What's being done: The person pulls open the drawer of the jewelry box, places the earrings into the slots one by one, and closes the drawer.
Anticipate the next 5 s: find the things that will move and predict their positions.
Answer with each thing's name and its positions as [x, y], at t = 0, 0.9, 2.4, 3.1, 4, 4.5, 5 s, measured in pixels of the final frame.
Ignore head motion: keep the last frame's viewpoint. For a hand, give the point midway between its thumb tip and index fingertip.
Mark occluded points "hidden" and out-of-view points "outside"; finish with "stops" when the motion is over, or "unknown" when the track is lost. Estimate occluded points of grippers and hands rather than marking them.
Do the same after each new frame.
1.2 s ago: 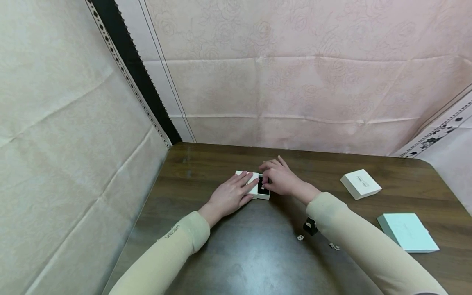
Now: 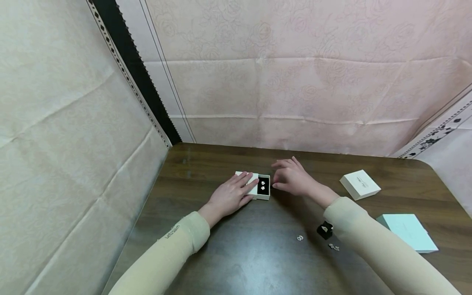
right hand: [273, 185] [272, 189] [267, 188] [265, 187] [259, 186] [264, 190] [276, 190]

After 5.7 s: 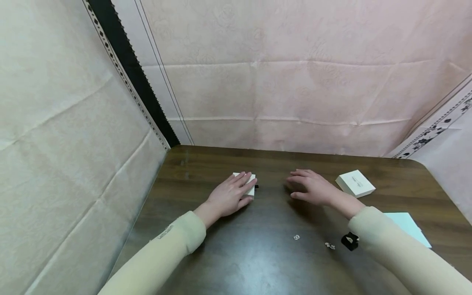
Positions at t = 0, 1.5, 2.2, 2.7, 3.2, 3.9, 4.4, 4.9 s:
white jewelry box with sliding drawer: [355, 184] [352, 184] [351, 184] [345, 182] [338, 184] [320, 187] [311, 188] [302, 189]
right hand: [288, 187] [342, 186] [345, 187] [337, 184] [328, 185] [311, 188] [301, 190] [291, 191]

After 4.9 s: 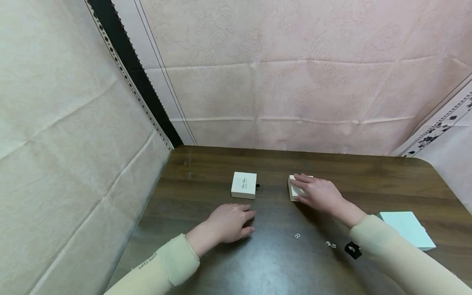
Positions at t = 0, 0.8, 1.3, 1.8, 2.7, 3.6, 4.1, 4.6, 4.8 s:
white jewelry box with sliding drawer: [302, 188] [288, 188] stops
left hand: [253, 222] [254, 222] [257, 221] [270, 215] [291, 193] stops
right hand: [292, 189] [279, 190] [279, 189] [294, 190] [306, 192] [308, 191] [302, 190] stops

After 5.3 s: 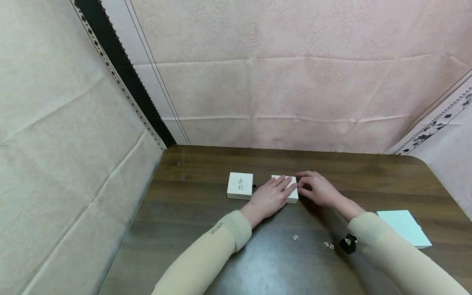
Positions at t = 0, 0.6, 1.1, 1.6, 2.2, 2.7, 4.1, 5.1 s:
right hand: [297, 191] [304, 192] [307, 192] [311, 192] [312, 193] [312, 200] [293, 236] [298, 229]

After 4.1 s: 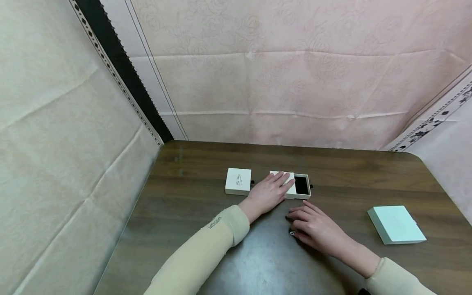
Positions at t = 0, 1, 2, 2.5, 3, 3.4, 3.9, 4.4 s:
small silver stud earring: [293, 232] hidden hidden hidden [301, 179] stops
right hand: [291, 231] [296, 225] [305, 199] [303, 188] [300, 181] stops

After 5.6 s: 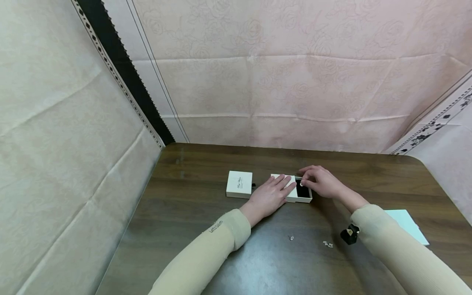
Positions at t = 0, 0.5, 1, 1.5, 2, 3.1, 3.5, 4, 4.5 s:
right hand: [300, 183] [300, 185] [301, 185] [302, 184] [304, 190] [299, 221] [293, 233] [289, 238] [289, 237]

